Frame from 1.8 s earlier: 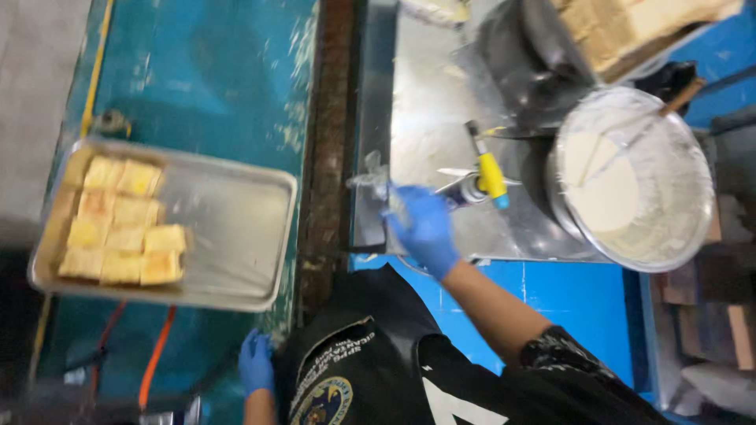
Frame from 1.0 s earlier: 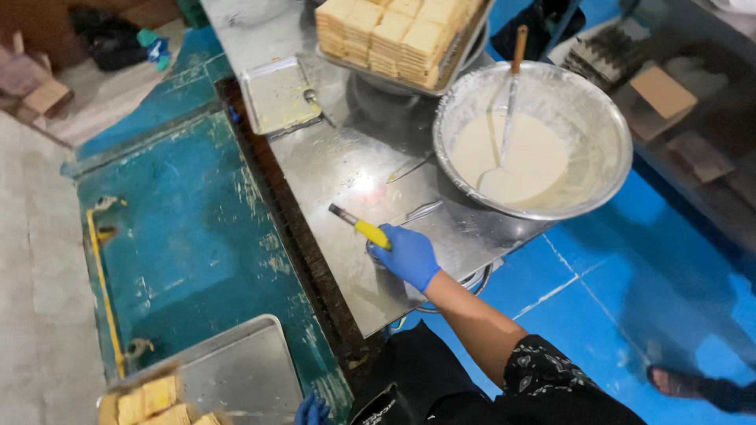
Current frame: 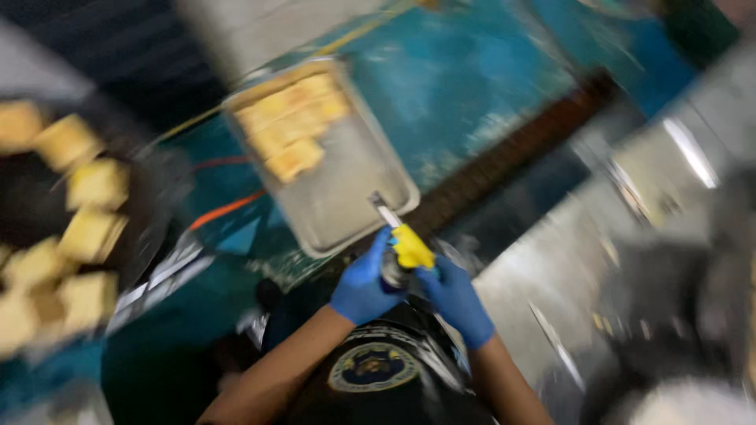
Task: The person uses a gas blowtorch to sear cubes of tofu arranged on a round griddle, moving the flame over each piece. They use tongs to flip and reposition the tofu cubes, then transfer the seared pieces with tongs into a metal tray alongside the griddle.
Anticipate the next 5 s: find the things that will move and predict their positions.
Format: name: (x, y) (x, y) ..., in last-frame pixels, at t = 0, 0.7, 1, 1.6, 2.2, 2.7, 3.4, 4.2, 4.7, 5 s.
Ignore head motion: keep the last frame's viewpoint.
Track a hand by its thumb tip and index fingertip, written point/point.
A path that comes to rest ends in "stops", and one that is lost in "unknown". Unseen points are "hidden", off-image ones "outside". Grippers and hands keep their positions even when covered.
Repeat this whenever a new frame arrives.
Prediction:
gas blowtorch with yellow head and purple canister: (402, 260) (333, 225) (289, 205) (138, 224) (101, 226) (109, 213) (124, 211) (146, 212) (109, 174) (113, 173)
left hand: (412, 282)/(393, 225) (348, 255)/(315, 207) (307, 234)/(248, 188) (149, 289)/(159, 290) (127, 356)/(141, 363) (124, 340)/(136, 347) (116, 336)/(130, 343) (114, 330)/(126, 336) (115, 327)/(125, 333) (108, 334)/(121, 335)
right hand: (422, 268)/(422, 262) (355, 226)/(369, 218) (325, 231)/(321, 208) (162, 254)/(153, 219) (128, 254)/(118, 222) (131, 245)/(130, 210) (144, 242)/(142, 206) (161, 241)/(164, 207) (123, 205)/(126, 172) (125, 204)/(131, 173)

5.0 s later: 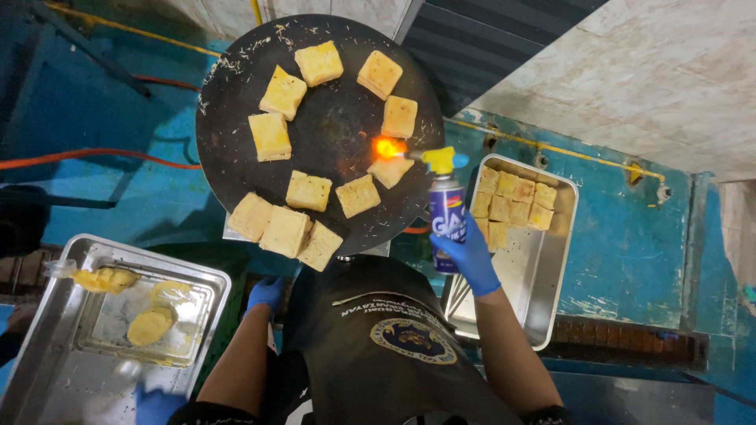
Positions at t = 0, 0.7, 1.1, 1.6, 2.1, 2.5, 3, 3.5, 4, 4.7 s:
gas blowtorch with yellow head and purple canister: (446, 209) (441, 227) (446, 227) (437, 243) (449, 237) (460, 206) (456, 135) (464, 149) (468, 167) (477, 169)
left hand: (288, 268)/(286, 269) (290, 263)/(286, 265) (294, 267)/(286, 269) (292, 270)/(287, 274) (292, 278)/(286, 280) (308, 286)/(302, 289) (315, 329)/(308, 337) (315, 309)/(308, 315) (316, 302)/(309, 308) (313, 291)/(306, 296)
right hand: (435, 238)/(447, 210) (430, 256)/(447, 228) (432, 255)/(450, 227) (427, 274)/(445, 244) (441, 261)/(447, 241) (456, 237)/(461, 209) (452, 165)/(455, 135) (463, 179)/(465, 151) (469, 196)/(469, 167) (477, 197)/(477, 169)

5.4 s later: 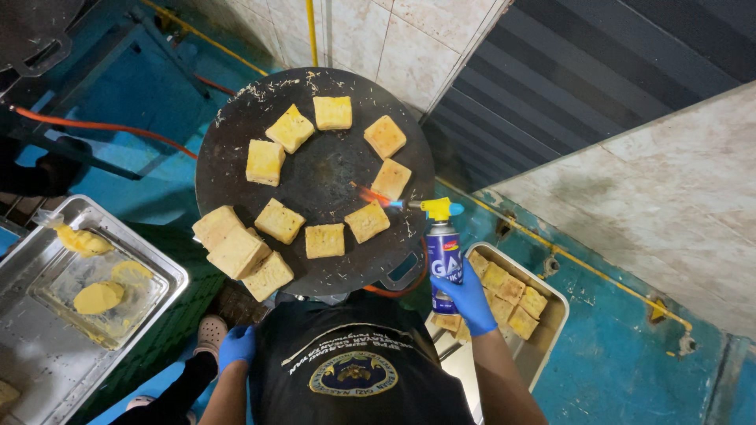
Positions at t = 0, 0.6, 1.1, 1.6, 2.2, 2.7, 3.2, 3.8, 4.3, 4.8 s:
gas blowtorch with yellow head and purple canister: (443, 253) (446, 185) (443, 171) (434, 169) (426, 180) (393, 198) (442, 203) (433, 195) (387, 147) (385, 149)
left hand: (255, 316)/(251, 319) (252, 323)/(246, 327) (249, 336)/(245, 339) (253, 328)/(246, 331) (253, 330)/(246, 331) (252, 334)/(246, 337) (252, 320)/(245, 321) (242, 332)/(235, 332) (233, 366)/(227, 367) (231, 361)/(228, 361)
right hand: (435, 278)/(443, 254) (432, 212)/(446, 187) (431, 201)/(449, 170) (423, 200)/(438, 167) (417, 211)/(433, 174) (401, 233)/(416, 186) (425, 226)/(441, 208) (419, 223)/(434, 201) (376, 176)/(390, 147) (374, 177)/(387, 149)

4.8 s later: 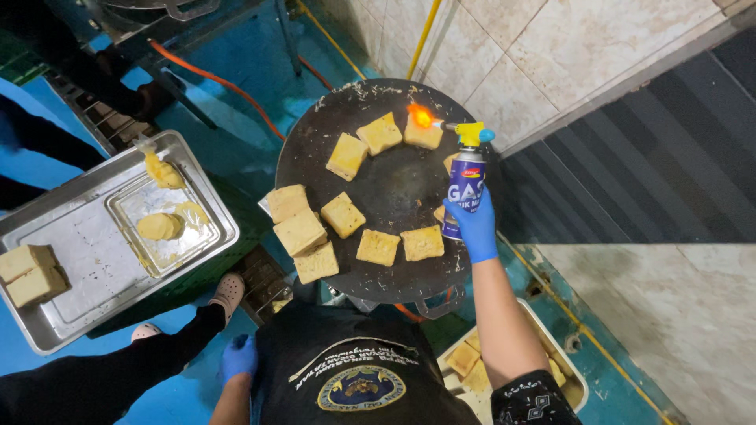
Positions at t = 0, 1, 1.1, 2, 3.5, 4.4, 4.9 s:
gas blowtorch with yellow head and purple canister: (465, 179) (466, 195) (466, 199) (433, 189) (401, 211) (392, 213) (402, 202)
left hand: (253, 324)/(248, 323) (259, 317)/(245, 303) (266, 316)/(252, 298) (299, 312)/(287, 288) (246, 328)/(237, 327) (242, 335)/(233, 334) (244, 328)/(235, 327)
right hand: (446, 202)/(467, 181) (445, 216)/(464, 199) (447, 219)/(466, 202) (414, 213)/(432, 189) (393, 240)/(405, 211) (385, 244)/(396, 213) (392, 231)/(404, 203)

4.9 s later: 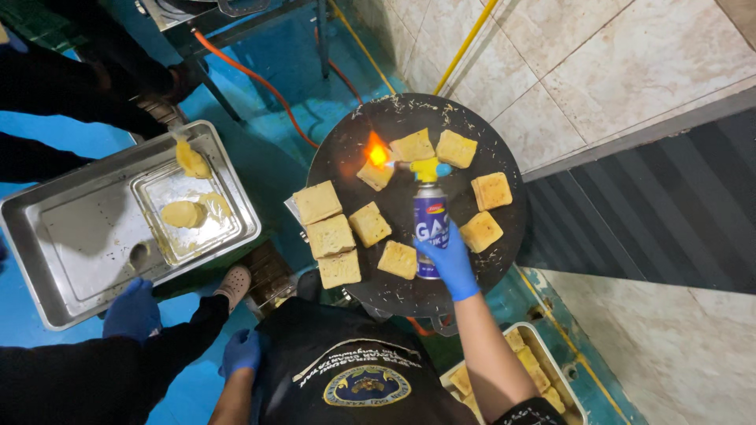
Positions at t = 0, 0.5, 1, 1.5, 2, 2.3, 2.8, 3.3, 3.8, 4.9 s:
gas blowtorch with yellow head and purple canister: (430, 216) (439, 218) (425, 238) (456, 213) (432, 225) (432, 211) (430, 243) (429, 274) (434, 289) (436, 265)
left hand: (258, 322)/(248, 320) (259, 321)/(249, 318) (259, 319)/(249, 316) (256, 323)/(244, 319) (257, 320)/(246, 318) (258, 318)/(247, 314) (269, 330)/(259, 330) (273, 323)/(263, 321) (276, 321)/(264, 317) (284, 304)/(279, 306)
right hand: (418, 243)/(431, 218) (426, 243)/(438, 221) (414, 265)/(425, 240) (439, 231)/(452, 217) (420, 250)/(432, 230) (418, 237)/(432, 215) (423, 274)/(434, 245) (424, 308)/(435, 271) (428, 323)/(437, 283) (426, 299)/(439, 265)

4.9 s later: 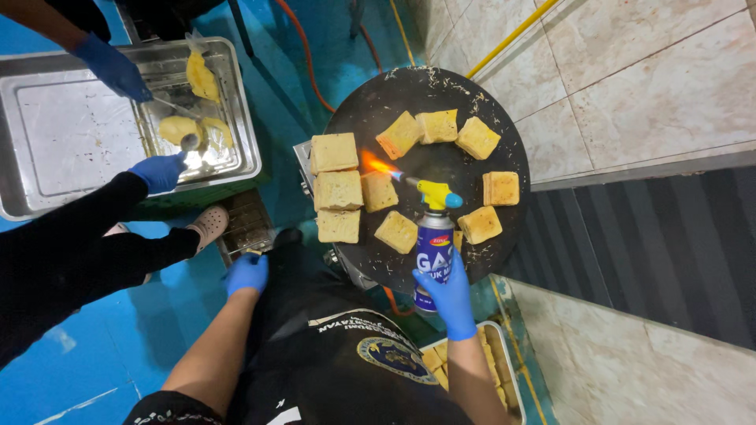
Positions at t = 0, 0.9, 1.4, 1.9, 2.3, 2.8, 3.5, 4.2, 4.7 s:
gas blowtorch with yellow head and purple canister: (435, 246) (420, 220) (443, 262) (381, 329) (324, 388) outside outside hidden hidden
left hand: (267, 251)/(260, 252) (408, 258)/(408, 252) (437, 298)/(446, 283) (378, 324)/(382, 324) (314, 394)/(333, 385) outside outside (279, 291)/(284, 271) (223, 259)/(221, 246)
right hand: (417, 275)/(437, 246) (387, 226)/(403, 206) (424, 284)/(437, 266) (389, 354)/(387, 356) (324, 416)/(338, 424) outside outside (378, 400)/(396, 401) (387, 363)/(389, 379)

